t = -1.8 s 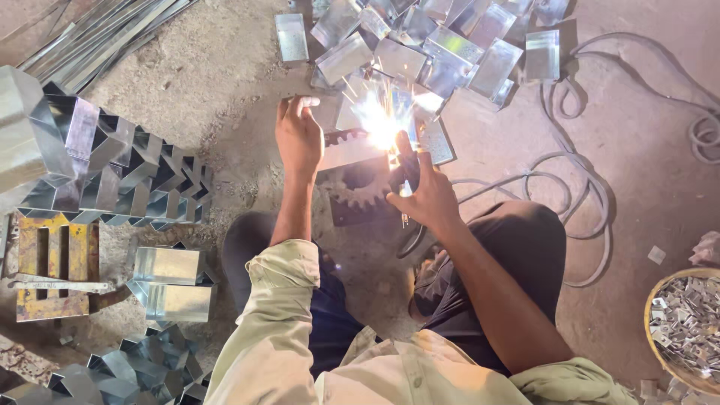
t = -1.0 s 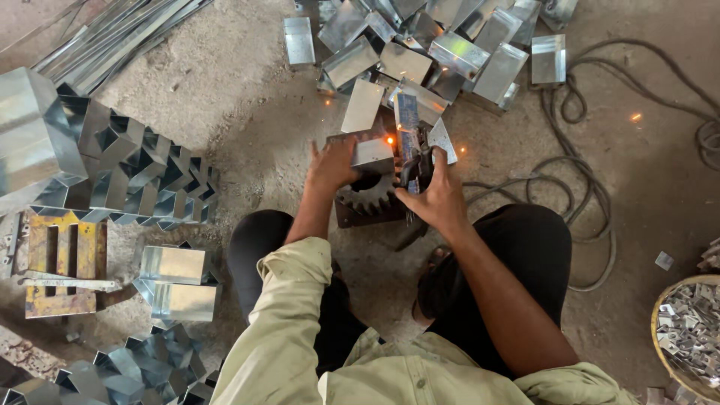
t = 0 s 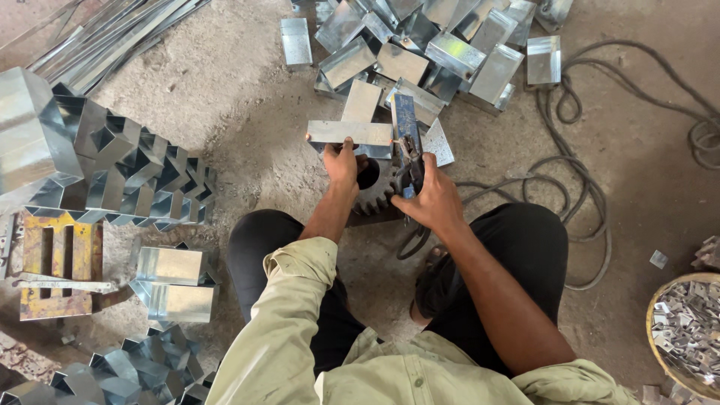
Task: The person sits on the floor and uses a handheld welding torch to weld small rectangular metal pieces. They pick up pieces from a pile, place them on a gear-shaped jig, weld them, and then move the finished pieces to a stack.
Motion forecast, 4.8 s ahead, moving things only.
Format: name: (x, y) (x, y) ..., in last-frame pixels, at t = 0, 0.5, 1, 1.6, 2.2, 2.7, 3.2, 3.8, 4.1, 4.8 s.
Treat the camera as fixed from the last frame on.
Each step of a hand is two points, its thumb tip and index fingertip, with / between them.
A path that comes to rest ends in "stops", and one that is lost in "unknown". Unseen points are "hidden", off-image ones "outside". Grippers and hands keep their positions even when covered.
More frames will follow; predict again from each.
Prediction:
handheld welding torch: (412, 171) (414, 173) (419, 168) (428, 171) (421, 184) (415, 172) (405, 160) (417, 171) (432, 173) (425, 163)
folded rectangular metal piece: (350, 136) (350, 138) (351, 138) (344, 146) (378, 52) (506, 58) stops
folded rectangular metal piece: (181, 303) (181, 303) (181, 303) (181, 303) (181, 303) (181, 303) (181, 308) (188, 293) (147, 227) (351, 155)
left hand: (348, 138)/(346, 142) (327, 144)/(335, 148) (316, 144)/(328, 149) (342, 142)/(343, 142) (419, 107)/(428, 90) (211, 231)/(199, 224) (238, 304)/(236, 293) (202, 296)/(194, 293) (160, 260)/(129, 268) (355, 146)/(356, 134)
right hand: (395, 199)/(424, 154) (396, 197)/(421, 161) (398, 191)/(424, 160) (408, 190)/(445, 152) (404, 208)/(435, 165) (394, 195)/(423, 157) (385, 180)/(413, 147) (396, 187)/(429, 154) (407, 192)/(449, 155) (401, 187)/(442, 146)

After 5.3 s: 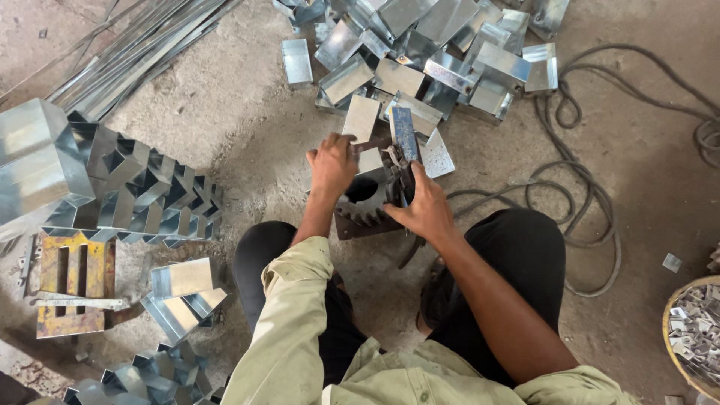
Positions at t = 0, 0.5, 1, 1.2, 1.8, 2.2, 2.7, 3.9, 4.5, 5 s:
folded rectangular metal piece: (358, 158) (352, 169) (352, 169) (352, 169) (356, 140) (345, 152) (346, 148) (347, 152) (346, 162) (355, 157)
left hand: (349, 148)/(351, 141) (311, 130)/(312, 123) (315, 131)/(313, 123) (305, 130)/(300, 120) (357, 164)/(340, 150) (345, 156)/(339, 148) (346, 150)/(345, 152) (339, 155)/(344, 158) (355, 185)/(357, 178) (352, 162)/(361, 150)

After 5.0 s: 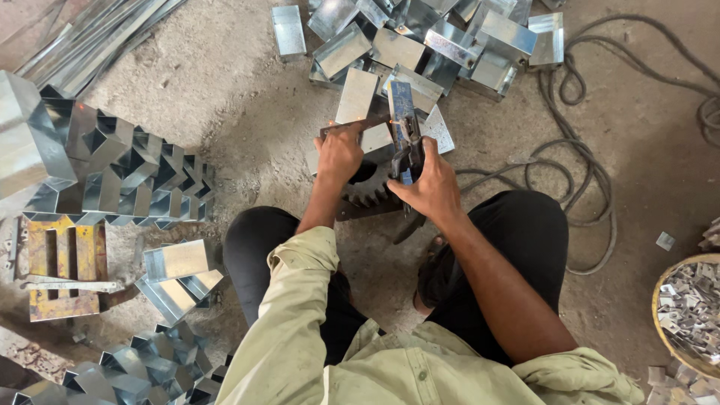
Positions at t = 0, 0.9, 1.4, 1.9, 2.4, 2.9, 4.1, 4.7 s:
handheld welding torch: (411, 155) (412, 156) (413, 155) (424, 152) (419, 150) (411, 151) (419, 148) (429, 142)
folded rectangular metal piece: (354, 135) (360, 147) (360, 147) (360, 147) (349, 121) (353, 124) stops
left hand: (352, 141)/(361, 128) (309, 117)/(312, 100) (307, 116)/(312, 100) (326, 116)/(314, 94) (353, 121)/(342, 116) (353, 128)/(346, 126) (322, 136)/(332, 142) (351, 134)/(356, 135)
right hand: (391, 182)/(424, 137) (394, 182)/(420, 138) (394, 180)/(417, 144) (401, 173)/(437, 132) (397, 175)/(434, 133) (394, 178)/(424, 137) (398, 173)/(423, 145) (405, 164)/(440, 128)

